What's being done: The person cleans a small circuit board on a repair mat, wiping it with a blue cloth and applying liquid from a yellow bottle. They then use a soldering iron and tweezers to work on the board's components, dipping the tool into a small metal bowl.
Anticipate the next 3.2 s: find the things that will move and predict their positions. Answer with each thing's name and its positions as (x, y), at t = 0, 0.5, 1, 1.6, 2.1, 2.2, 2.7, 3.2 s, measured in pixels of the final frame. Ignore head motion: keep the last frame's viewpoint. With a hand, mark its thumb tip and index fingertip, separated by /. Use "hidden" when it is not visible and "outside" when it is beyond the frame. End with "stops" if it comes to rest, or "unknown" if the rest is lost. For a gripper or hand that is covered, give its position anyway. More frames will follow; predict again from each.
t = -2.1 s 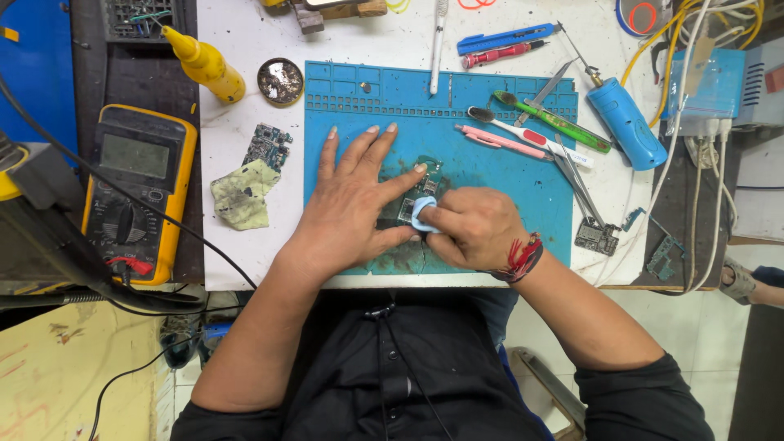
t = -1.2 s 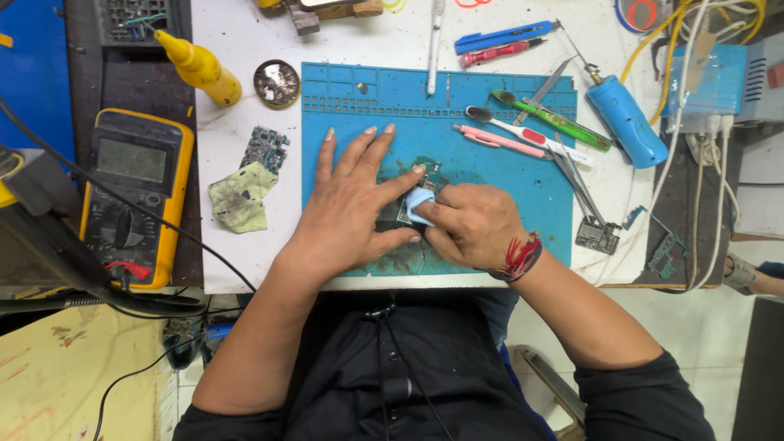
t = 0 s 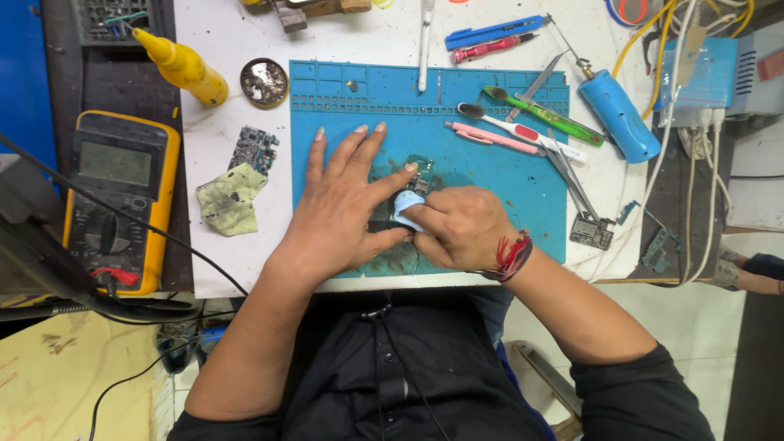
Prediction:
light blue cloth: (408, 209) (418, 211) (512, 58) stops
left hand: (404, 238)/(412, 172) (407, 240)/(411, 171) (417, 237)/(402, 159) (118, 137)/(101, 107) (1, 1)/(25, 19) outside/(30, 31) (31, 267)/(95, 248) (471, 346)/(502, 321)
right hand: (420, 234)/(407, 214) (431, 228)/(424, 219) (493, 132)/(546, 90) (400, 228)/(406, 164) (401, 223)/(412, 169) (402, 224)/(412, 170) (407, 220)/(418, 176) (418, 214)/(437, 194)

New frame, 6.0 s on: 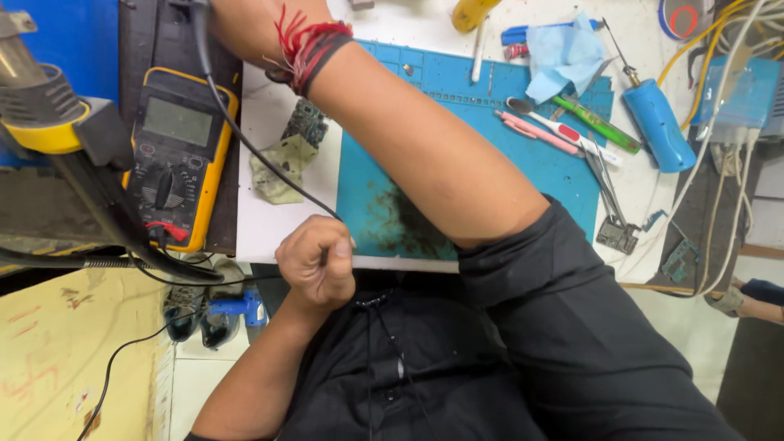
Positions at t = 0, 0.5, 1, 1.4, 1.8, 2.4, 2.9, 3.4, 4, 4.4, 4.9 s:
gray corded soldering iron: hidden hidden (572, 217) (515, 239) (503, 255) (503, 257) (505, 256) (505, 255) (505, 234) (507, 243) (505, 245)
left hand: (343, 236)/(341, 246) (286, 246)/(304, 259) (463, 234)/(439, 178) (428, 219)/(427, 164) (421, 224)/(412, 194) (424, 224)/(416, 199) (425, 223)/(417, 199) (425, 224)/(416, 198) (424, 219)/(415, 185) (418, 216)/(412, 181) (423, 217)/(420, 189)

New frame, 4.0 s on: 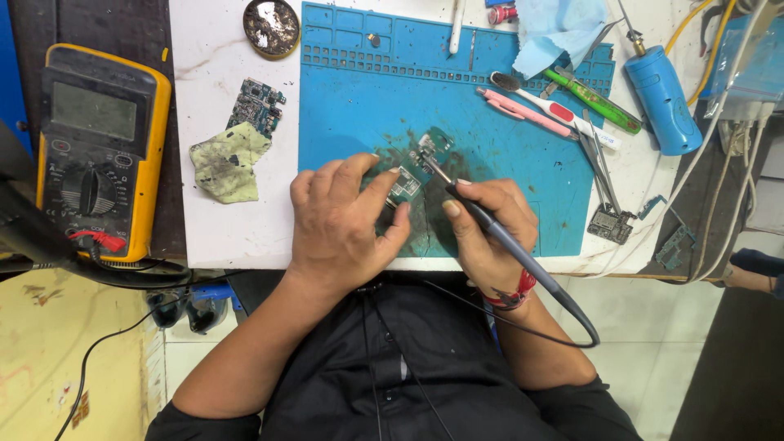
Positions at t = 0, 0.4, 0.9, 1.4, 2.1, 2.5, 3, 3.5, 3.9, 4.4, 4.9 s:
right hand: (447, 203)/(461, 187) (447, 203)/(454, 196) (442, 202)/(448, 198) (440, 201)/(447, 197) (441, 201)/(447, 198) (441, 200)/(448, 197) (445, 201)/(450, 199) (442, 200)/(447, 197) stops

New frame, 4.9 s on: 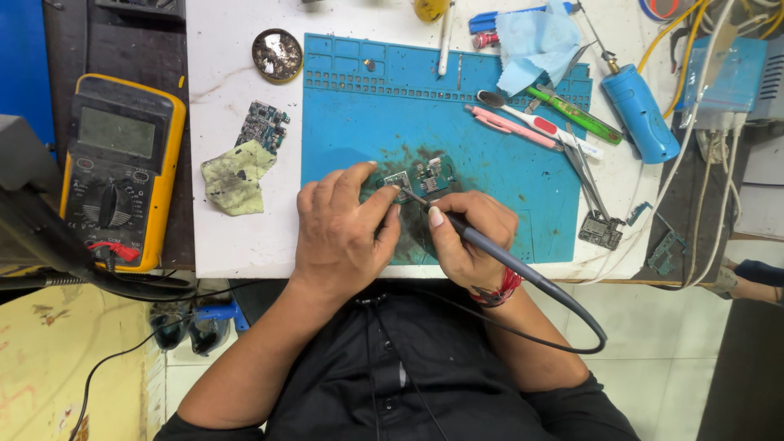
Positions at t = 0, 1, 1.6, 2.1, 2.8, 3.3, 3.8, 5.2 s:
gray corded soldering iron: (480, 243) (497, 221) (489, 215) (484, 218) stops
left hand: (394, 213)/(392, 187) (382, 203)/(383, 183) (385, 204)/(382, 170) (388, 202)/(387, 179) stops
right hand: (436, 208)/(440, 206) (455, 196)/(455, 184) (440, 190)/(443, 192) stops

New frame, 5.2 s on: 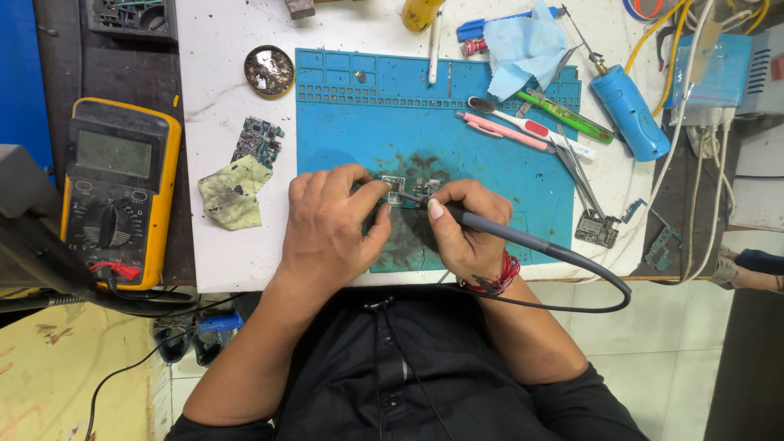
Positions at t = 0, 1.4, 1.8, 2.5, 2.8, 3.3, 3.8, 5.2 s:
gray corded soldering iron: (483, 224) (481, 225) (481, 225) (476, 228) (474, 239) (585, 204) (609, 204) (448, 233)
metal tweezers: (577, 181) (577, 181) (577, 181) (577, 181) (577, 181) (568, 164) (602, 152) (149, 44)
left hand: (386, 210)/(384, 186) (386, 209)/(384, 187) (386, 211)/(386, 188) (384, 208)/(384, 185) (380, 207)/(382, 184) (378, 203)/(382, 186) (372, 202)/(381, 181) (211, 59)/(192, 53)
right hand: (433, 201)/(438, 202) (434, 202)/(437, 204) (434, 202)/(437, 204) (442, 190)/(443, 170) (445, 205)/(442, 187) (569, 170)/(605, 156) (585, 165)/(616, 165) (406, 217)/(428, 190)

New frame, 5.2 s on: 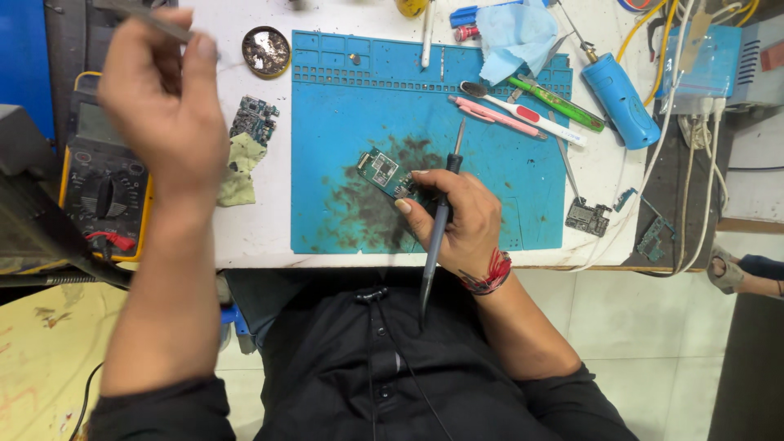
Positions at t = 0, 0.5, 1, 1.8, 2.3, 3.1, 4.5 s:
gray corded soldering iron: (441, 218) (441, 211) (439, 213) (445, 213) (447, 212) (469, 208) (476, 220)
metal tweezers: (149, 20) hidden hidden (148, 149) (191, 135) (271, 180) (326, 190)
right hand: (400, 202)/(422, 175) (397, 202)/(419, 174) (397, 202)/(419, 174) (401, 200)/(424, 173) (402, 200)/(425, 173) (442, 187)/(459, 158) (430, 198)/(434, 195)

